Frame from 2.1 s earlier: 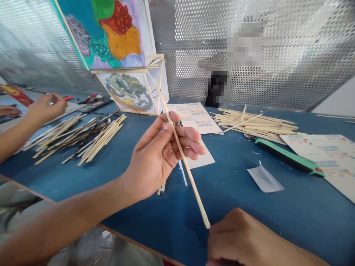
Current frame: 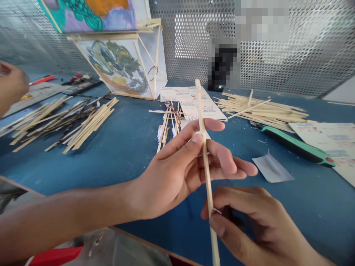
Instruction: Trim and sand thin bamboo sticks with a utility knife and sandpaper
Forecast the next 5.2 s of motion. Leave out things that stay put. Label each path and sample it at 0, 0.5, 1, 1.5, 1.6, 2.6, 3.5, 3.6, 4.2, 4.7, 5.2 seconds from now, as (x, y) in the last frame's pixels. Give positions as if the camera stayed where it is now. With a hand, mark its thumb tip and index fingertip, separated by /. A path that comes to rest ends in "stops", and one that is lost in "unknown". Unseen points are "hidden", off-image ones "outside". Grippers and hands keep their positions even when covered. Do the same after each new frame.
thin bamboo stick: (206, 164) (188, 132) (218, 160) (209, 170) (210, 170) (213, 176) (212, 166) (213, 167) (223, 168) (234, 169) (228, 172)
left hand: (200, 133)/(224, 130) (205, 128)/(213, 129) (213, 161)/(241, 150) (215, 168)/(218, 161) (220, 172)/(221, 165) (222, 202)/(222, 178) (214, 167)/(224, 160) (213, 171)/(224, 161) (222, 169)/(225, 161) (234, 172)/(224, 169) (210, 172)/(214, 176)
right hand: (209, 215)/(212, 230) (264, 152)/(254, 166) (279, 171)/(284, 168) (275, 187)/(284, 184) (273, 190)/(284, 188) (258, 180)/(243, 199) (257, 174)/(247, 176) (254, 173)/(249, 179) (257, 175)/(254, 183) (253, 173)/(256, 189) (249, 173)/(251, 196)

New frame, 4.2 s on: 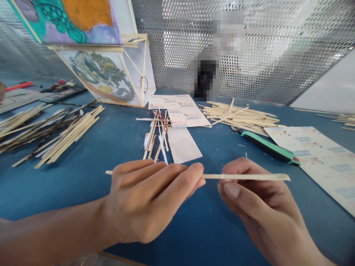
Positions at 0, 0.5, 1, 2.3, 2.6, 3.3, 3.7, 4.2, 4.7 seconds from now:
thin bamboo stick: (198, 176) (206, 177) (204, 179) (201, 177) (195, 176) (192, 177) (187, 176) (188, 178) (195, 180)
left hand: (196, 177)/(199, 169) (204, 180)/(198, 177) (188, 181)/(193, 184) (198, 184)/(194, 181) (195, 184)/(190, 182) (188, 191)/(192, 189) (187, 187)/(188, 184) (194, 197)/(199, 187) (192, 197)/(194, 191)
right hand: (226, 180)/(225, 188) (221, 179)/(226, 193) (218, 179)/(222, 201) (211, 181)/(201, 174) (213, 180)/(201, 177) (214, 178)/(201, 180) (212, 177)/(198, 176) (210, 182)/(200, 184) (213, 182)/(202, 181)

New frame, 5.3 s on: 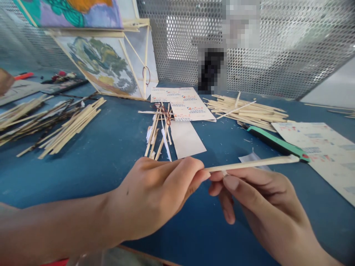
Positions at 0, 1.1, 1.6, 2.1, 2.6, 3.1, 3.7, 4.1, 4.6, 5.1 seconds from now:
thin bamboo stick: (206, 170) (176, 157) (176, 151) (184, 152) (203, 169) (190, 174) (186, 173) (184, 171) (183, 169) (187, 172)
left hand: (204, 175)/(194, 177) (189, 132)/(190, 146) (182, 127)/(184, 135) (194, 138)/(189, 152) (211, 170)/(196, 182) (213, 176)/(201, 191) (208, 173)/(201, 184) (202, 173)/(202, 174) (203, 172)/(200, 172) (203, 176)/(203, 177)
right hand: (225, 176)/(214, 177) outside unknown

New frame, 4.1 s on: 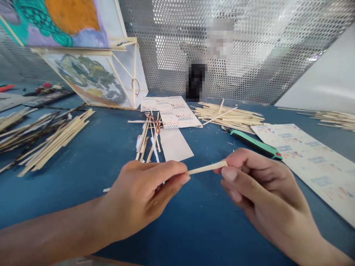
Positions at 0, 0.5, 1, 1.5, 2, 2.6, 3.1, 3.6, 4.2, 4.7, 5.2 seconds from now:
thin bamboo stick: (166, 177) (166, 176) (169, 179) (158, 173) (118, 154) (141, 164) (138, 158) (120, 154) (151, 140) (240, 197) (210, 163)
small piece of sandpaper: (232, 165) (232, 165) (232, 165) (232, 165) (232, 165) (232, 165) (232, 165) (232, 165) (232, 165) (240, 137) (237, 151)
left hand: (184, 178)/(184, 179) (185, 177)/(183, 178) (184, 181)/(185, 182) (179, 176)/(183, 171) (176, 168)/(168, 172) (175, 183)/(166, 189) (175, 182)/(166, 179) (164, 175)/(165, 176) (159, 148)/(179, 135) (266, 186)/(261, 223) (222, 161)/(213, 181)
right hand: (224, 167)/(228, 181) (226, 169)/(231, 182) (230, 171)/(224, 181) (225, 180)/(218, 181) (217, 181)/(212, 184) (212, 203)/(222, 221) (213, 201)/(220, 213) (216, 192)/(227, 200) (229, 154)/(250, 158) (236, 126)/(225, 142) (232, 144)/(216, 151)

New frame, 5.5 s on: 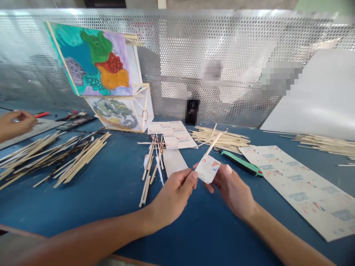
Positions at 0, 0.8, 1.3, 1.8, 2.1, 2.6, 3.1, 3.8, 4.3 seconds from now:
thin bamboo stick: (192, 174) (199, 178) (202, 189) (200, 189) (201, 168) (171, 161) (174, 155) (175, 158) (171, 145)
small piece of sandpaper: (208, 168) (205, 170) (224, 154) (214, 180) (231, 142) (211, 151) hidden hidden hidden
left hand: (199, 171)/(194, 190) (201, 178)/(199, 192) (204, 186)/(203, 203) (202, 178)/(200, 194) (207, 167)/(206, 179) (185, 163)/(182, 164) (181, 164)/(180, 158) (178, 160)/(178, 163) (176, 145)/(179, 151)
right hand: (218, 164)/(200, 174) (207, 156)/(214, 170) (222, 150)/(236, 165) (215, 180)/(227, 188) (227, 141)/(228, 152) (221, 151)/(223, 153) (209, 216)/(207, 227) unknown

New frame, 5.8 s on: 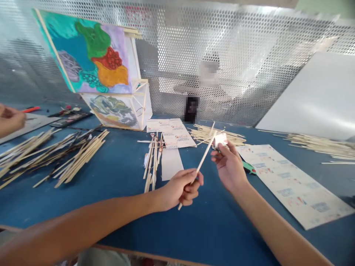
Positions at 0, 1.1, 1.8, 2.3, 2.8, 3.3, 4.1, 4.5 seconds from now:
small piece of sandpaper: (221, 140) (218, 148) (200, 161) (222, 147) (207, 156) (205, 159) (220, 144) (214, 148)
left hand: (199, 170)/(199, 183) (200, 170)/(198, 184) (194, 168)/(192, 179) (197, 170)/(196, 183) stops
right hand: (218, 144)/(224, 143) (217, 152)/(222, 154) (203, 153)/(210, 168) (218, 143)/(225, 159) (208, 149)/(216, 160) (209, 148)/(215, 162) (217, 141)/(222, 156) (213, 144)/(217, 160)

